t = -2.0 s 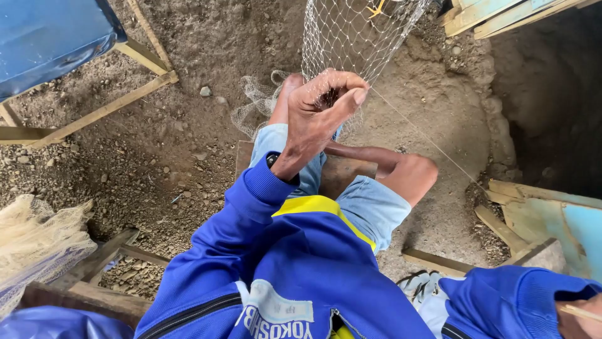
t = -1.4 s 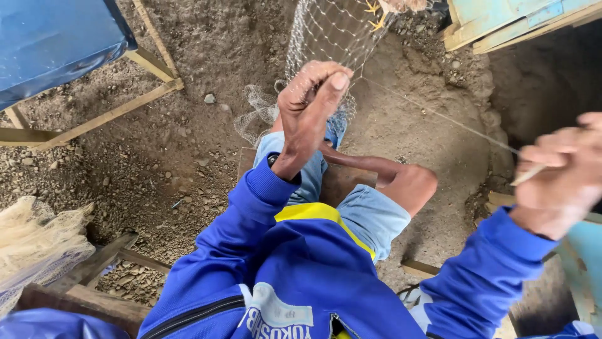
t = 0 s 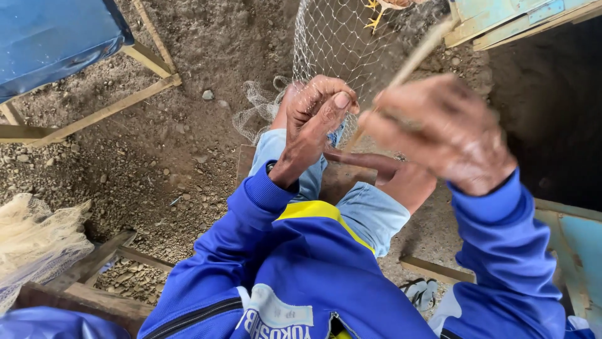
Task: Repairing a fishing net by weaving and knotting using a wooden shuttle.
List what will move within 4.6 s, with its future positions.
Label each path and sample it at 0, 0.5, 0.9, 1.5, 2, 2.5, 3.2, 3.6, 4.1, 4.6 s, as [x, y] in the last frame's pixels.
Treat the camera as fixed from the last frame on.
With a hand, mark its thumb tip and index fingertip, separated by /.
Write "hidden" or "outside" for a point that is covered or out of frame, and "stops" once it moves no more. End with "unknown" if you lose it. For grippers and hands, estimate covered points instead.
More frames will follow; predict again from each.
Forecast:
wooden netting shuttle: [400, 80] [536, 213] [378, 192] [408, 196] [407, 198] [391, 226] [309, 205] [369, 180] [446, 148] [430, 135]
white mesh fishing net: [339, 57] [351, 62] [364, 83] [350, 80] [362, 81] [359, 85] [362, 87] [360, 79] [361, 75] [357, 70]
left hand: [344, 98]/[350, 100] [348, 109]/[354, 111] [356, 126]/[363, 124] [343, 123]/[348, 120] [366, 130]/[369, 118] [364, 141]/[366, 137] [364, 152]/[360, 148] [365, 136]/[365, 136] [369, 132]/[367, 132] [369, 118]/[371, 117]
right hand: [412, 116]/[423, 131] [571, 203]/[570, 213] [378, 189]/[370, 179] [406, 193]/[398, 183] [402, 201]/[393, 192] [387, 236]/[379, 220] [312, 221]/[296, 202] [408, 183]/[391, 162] [474, 155]/[455, 150] unknown

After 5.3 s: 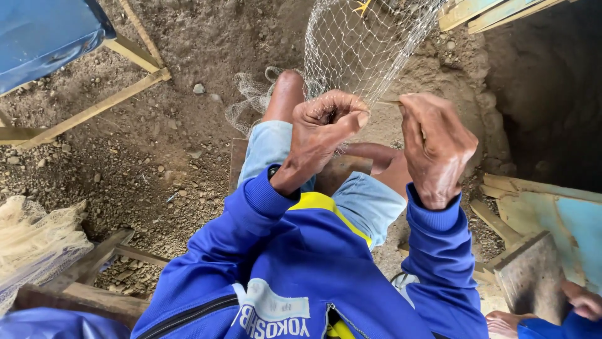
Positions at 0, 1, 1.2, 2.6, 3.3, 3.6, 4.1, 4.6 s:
wooden netting shuttle: [400, 104] [388, 102] [385, 102] [342, 230] [329, 223] [331, 225] [371, 234] [363, 235]
white mesh fishing net: [356, 58] [359, 63] [358, 62] [355, 74] [363, 83] [360, 81] [348, 79] [356, 82]
left hand: [367, 121]/[366, 115] [369, 121]/[370, 121] [374, 120]/[373, 116] [358, 124]/[360, 121] [367, 137]/[369, 133] [363, 134]/[364, 130] [350, 126]/[353, 122] [365, 134]/[363, 132]
right hand: [406, 105]/[401, 100] [399, 123]/[407, 100] [379, 120]/[385, 106] [339, 214]/[330, 217] [323, 211]/[314, 213] [325, 212]/[316, 214] [371, 223]/[362, 221] [353, 225]/[350, 213]

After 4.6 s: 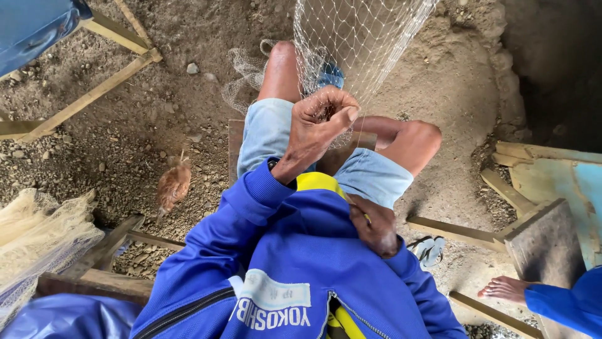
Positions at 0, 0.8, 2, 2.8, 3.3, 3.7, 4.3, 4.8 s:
wooden netting shuttle: [365, 217] [334, 201] [291, 234] [343, 152] [382, 90] [371, 80] [353, 245] [386, 112]
white mesh fishing net: [348, 52] [360, 58] [343, 50] [329, 27] [336, 34] [344, 30] [334, 24] [314, 22]
left hand: [360, 111]/[359, 109] [368, 117]/[367, 115] [354, 121]/[355, 111] [353, 97]/[346, 96] [356, 103]/[350, 101] [361, 100]/[358, 98] [351, 80]/[352, 78] [329, 65]/[341, 54]
right hand: [354, 206]/[350, 194] [331, 201]/[325, 188] [297, 237]/[278, 222] [450, 63]/[448, 52] [382, 88]/[379, 79] [356, 115]/[351, 105] [342, 228]/[331, 223] [380, 116]/[382, 107]

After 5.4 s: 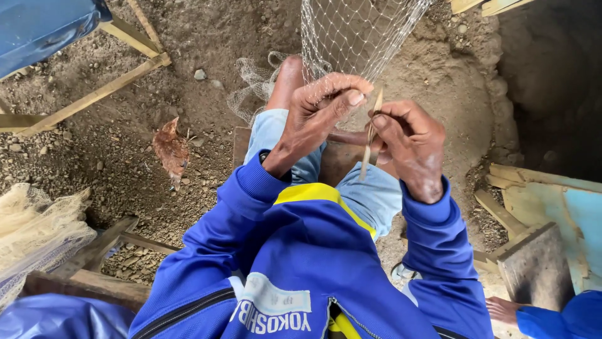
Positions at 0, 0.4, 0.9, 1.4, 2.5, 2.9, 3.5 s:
wooden netting shuttle: [372, 132] [372, 118] [373, 111] [369, 111] [397, 239] [409, 290] [386, 107]
white mesh fishing net: [348, 47] [364, 48] [353, 46] [349, 48] [348, 44] [353, 38] [353, 47]
left hand: [359, 97]/[370, 87] [365, 101]/[367, 96] [354, 86]/[360, 80] [349, 86]/[355, 83] [354, 98]/[356, 91] [383, 96]/[372, 81] [359, 94]/[370, 91]
right hand: [377, 115]/[377, 111] [384, 116]/[387, 109] [387, 105]/[389, 101] [380, 107]/[382, 103] unknown

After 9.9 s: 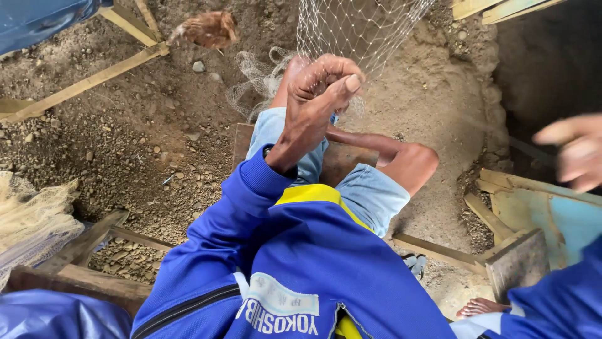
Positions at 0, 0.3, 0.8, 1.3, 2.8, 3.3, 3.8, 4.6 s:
wooden netting shuttle: [536, 153] [418, 261] [296, 219] [399, 112] hidden [483, 87] [522, 35] [561, 249]
white mesh fishing net: [346, 40] [376, 42] [391, 53] [388, 46] [388, 48] [364, 32] [365, 37] [371, 49]
left hand: [357, 80]/[357, 81] [381, 104]/[373, 101] [393, 111]/[385, 118] [374, 90]/[380, 102] [392, 105]/[393, 102] [373, 80]/[380, 82] [373, 95]/[382, 94] [363, 95]/[377, 100]
right hand: [565, 158]/[539, 138] [441, 287]/[402, 256] [312, 230]/[295, 204] [405, 107]/[410, 99] unknown

